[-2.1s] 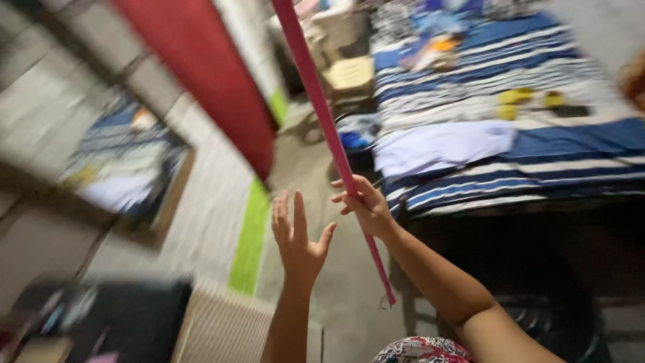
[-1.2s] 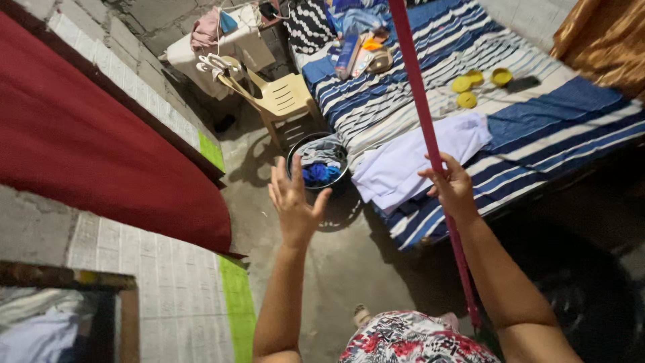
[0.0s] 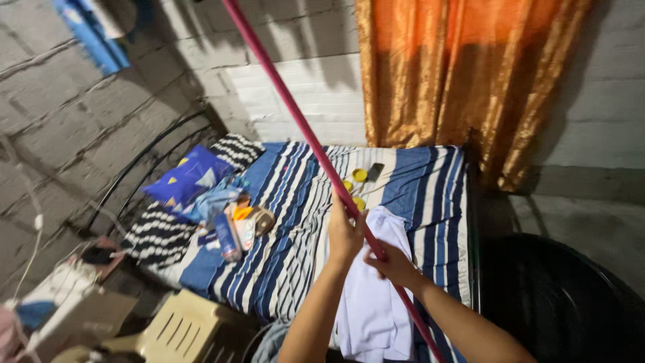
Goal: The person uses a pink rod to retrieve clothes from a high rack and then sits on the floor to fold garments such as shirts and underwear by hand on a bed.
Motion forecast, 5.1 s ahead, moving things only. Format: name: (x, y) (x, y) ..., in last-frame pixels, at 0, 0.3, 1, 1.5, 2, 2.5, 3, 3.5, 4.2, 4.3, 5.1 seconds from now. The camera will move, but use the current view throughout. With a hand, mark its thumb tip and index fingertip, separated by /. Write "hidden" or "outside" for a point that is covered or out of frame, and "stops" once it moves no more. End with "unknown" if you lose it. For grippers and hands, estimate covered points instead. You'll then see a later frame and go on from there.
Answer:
pink clothes rod: (328, 166) (335, 120) (394, 51) (409, 19) (415, 22) (401, 8) (396, 2) (411, 94) (342, 145) (328, 141) (317, 164)
red underwear on hanger: hidden hidden hidden hidden hidden hidden hidden hidden (247, 85) (244, 95) (235, 105)
left hand: (366, 211)/(337, 185) (351, 163)/(325, 127) (334, 147)/(307, 106) (354, 137)/(328, 99) (350, 139)/(325, 103) (342, 140)/(319, 106) (317, 147)/(291, 115) (312, 153)/(286, 122) (376, 192)/(367, 172) (380, 211)/(372, 194) (364, 274)/(365, 246)
right hand: (365, 260)/(366, 254) (382, 301)/(385, 300) (401, 152)/(400, 154) (414, 87)/(411, 94) (417, 91)/(411, 90) (403, 50)/(398, 54) (397, 28)/(393, 33) (403, 121)/(408, 125) (396, 257)/(400, 247) (393, 240)/(397, 228) (387, 268)/(391, 264)

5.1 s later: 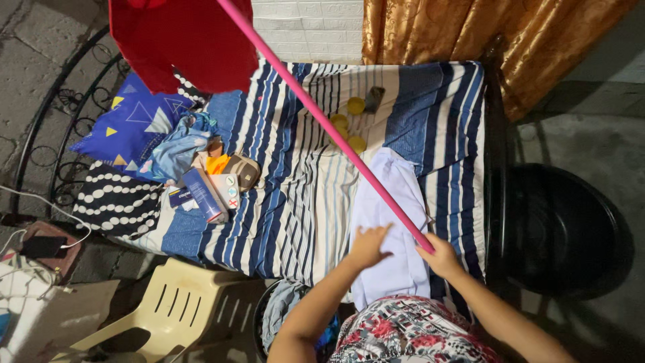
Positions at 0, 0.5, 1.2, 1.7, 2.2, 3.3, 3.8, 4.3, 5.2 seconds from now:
pink clothes rod: (317, 114) (407, 135) (460, 225) (499, 237) (554, 181) outside outside outside outside
red underwear on hanger: (183, 42) (319, 53) (376, 121) (395, 140) stops
left hand: (392, 257)/(391, 223) (371, 190)/(355, 160) (389, 187)/(381, 156) (400, 180)/(395, 149) (410, 179)/(405, 148) (445, 117)/(423, 52) (408, 124)/(381, 67) (403, 129)/(380, 77) (396, 137)/(374, 88)
right hand: (417, 247)/(421, 241) (478, 295)/(483, 286) (501, 328)/(507, 312) (569, 338)/(581, 324) (600, 317)/(620, 310) (495, 133)/(512, 115) outside outside (582, 1)/outside

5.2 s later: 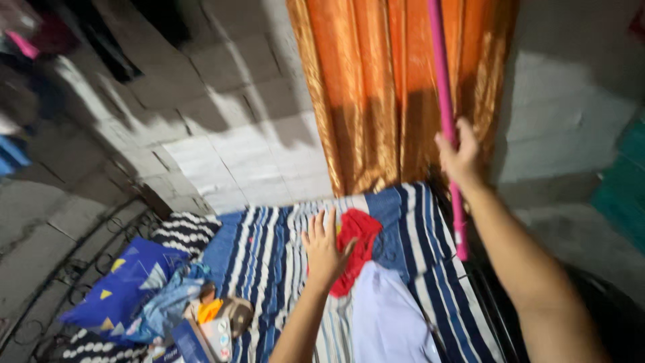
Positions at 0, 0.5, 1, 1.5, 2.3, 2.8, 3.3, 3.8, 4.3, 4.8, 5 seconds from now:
pink clothes rod: (446, 111) (408, 183) (373, 246) (414, 312) (302, 207) (299, 133) (423, 113) (577, 87) (545, 44) (530, 27) (534, 3)
printed basketball jersey on hanger: hidden (402, 145) (339, 225) (347, 264) stops
left hand: (358, 239)/(332, 207) (385, 249)/(372, 219) (373, 287)/(358, 262) (373, 315)/(361, 291) (344, 248)/(321, 233) (351, 200)/(325, 178) (426, 207)/(416, 159) (409, 213)/(398, 166) (403, 202)/(388, 157) (400, 177)/(389, 128) (400, 169)/(388, 119)
right hand: (439, 141)/(447, 132) (411, 207)/(421, 195) (437, 319)/(443, 309) outside (405, 311)/(404, 303) unknown

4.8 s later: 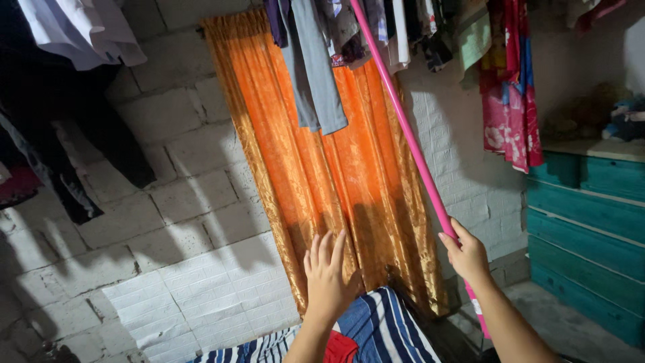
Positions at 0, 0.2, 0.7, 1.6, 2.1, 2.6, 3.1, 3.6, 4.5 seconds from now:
pink clothes rod: (418, 156) (415, 143) (404, 145) (406, 141) (351, 150) (326, 177) (365, 170) (325, 163) (313, 152)
grey pants: (313, 63) (313, 63) (313, 63) (313, 63) (273, 76) (188, 84) (278, 74) stops
left hand: (358, 272)/(341, 232) (357, 266)/(339, 225) (343, 275)/(325, 238) (345, 276)/(328, 238) (335, 282)/(316, 246) (319, 299)/(298, 263) (317, 301)/(296, 265) (313, 289)/(293, 254) (307, 288)/(285, 252)
right hand: (440, 235)/(447, 217) (441, 222)/(451, 205) (432, 218)/(439, 202) (426, 209)/(437, 186) (380, 214)/(385, 192) (383, 304)/(389, 283) (384, 248)/(382, 235) (353, 231)/(355, 216) (333, 213)/(331, 202)

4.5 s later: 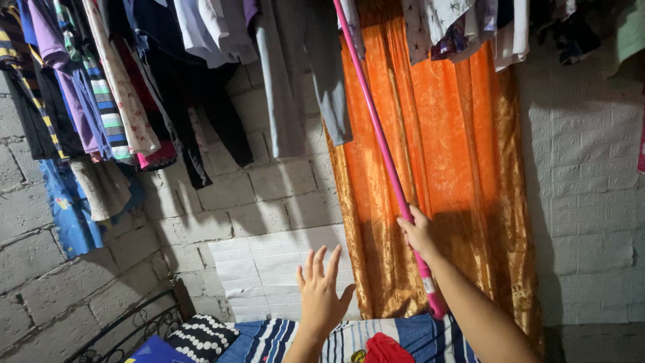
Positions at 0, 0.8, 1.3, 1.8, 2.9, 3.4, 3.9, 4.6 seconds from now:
pink clothes rod: (386, 151) (381, 149) (365, 196) (405, 289) outside (375, 220) (388, 216) (415, 181)
black garment on hanger: hidden hidden (314, 88) (280, 222) outside stops
left hand: (352, 286)/(337, 247) (334, 296)/(316, 255) (335, 307)/(318, 269) (332, 353)/(316, 316) outside/(360, 360) (434, 327)/(410, 291) (392, 222)/(383, 203) (364, 241)/(349, 200)
right hand: (398, 218)/(398, 206) (391, 223)/(393, 216) (364, 223)/(371, 206) (436, 348)/(436, 322) outside (442, 339)/(441, 312) outside/(450, 347) (427, 238)/(429, 226)

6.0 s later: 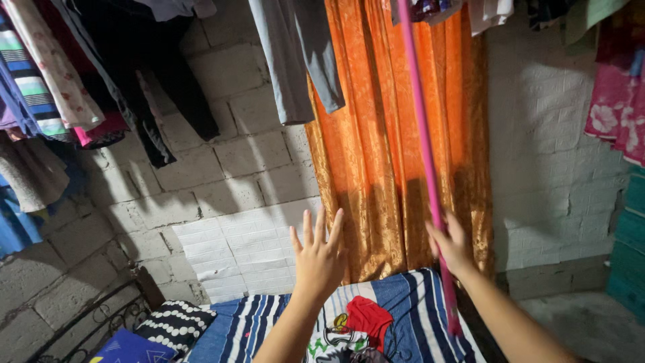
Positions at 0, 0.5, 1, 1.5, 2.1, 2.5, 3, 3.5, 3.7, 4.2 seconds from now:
pink clothes rod: (427, 156) (560, 197) (481, 286) outside outside (354, 282) (391, 241) (429, 214) (465, 194) (494, 167)
pale lavender shorts on hanger: hidden (535, 127) (429, 223) (342, 289) (385, 350) stops
left hand: (345, 249)/(339, 210) (355, 264)/(349, 225) (372, 318)/(362, 276) outside/(326, 329) outside/(338, 341) (410, 337)/(406, 329) (397, 227)/(390, 226) (429, 225)/(413, 194) (427, 248)/(415, 212) (406, 263)/(392, 229)
right hand: (430, 219)/(429, 206) (555, 260)/(554, 251) outside/(535, 362) outside outside (408, 347)/(401, 315) outside (469, 332)/(468, 333) (473, 249)/(472, 249) (494, 173)/(489, 174)

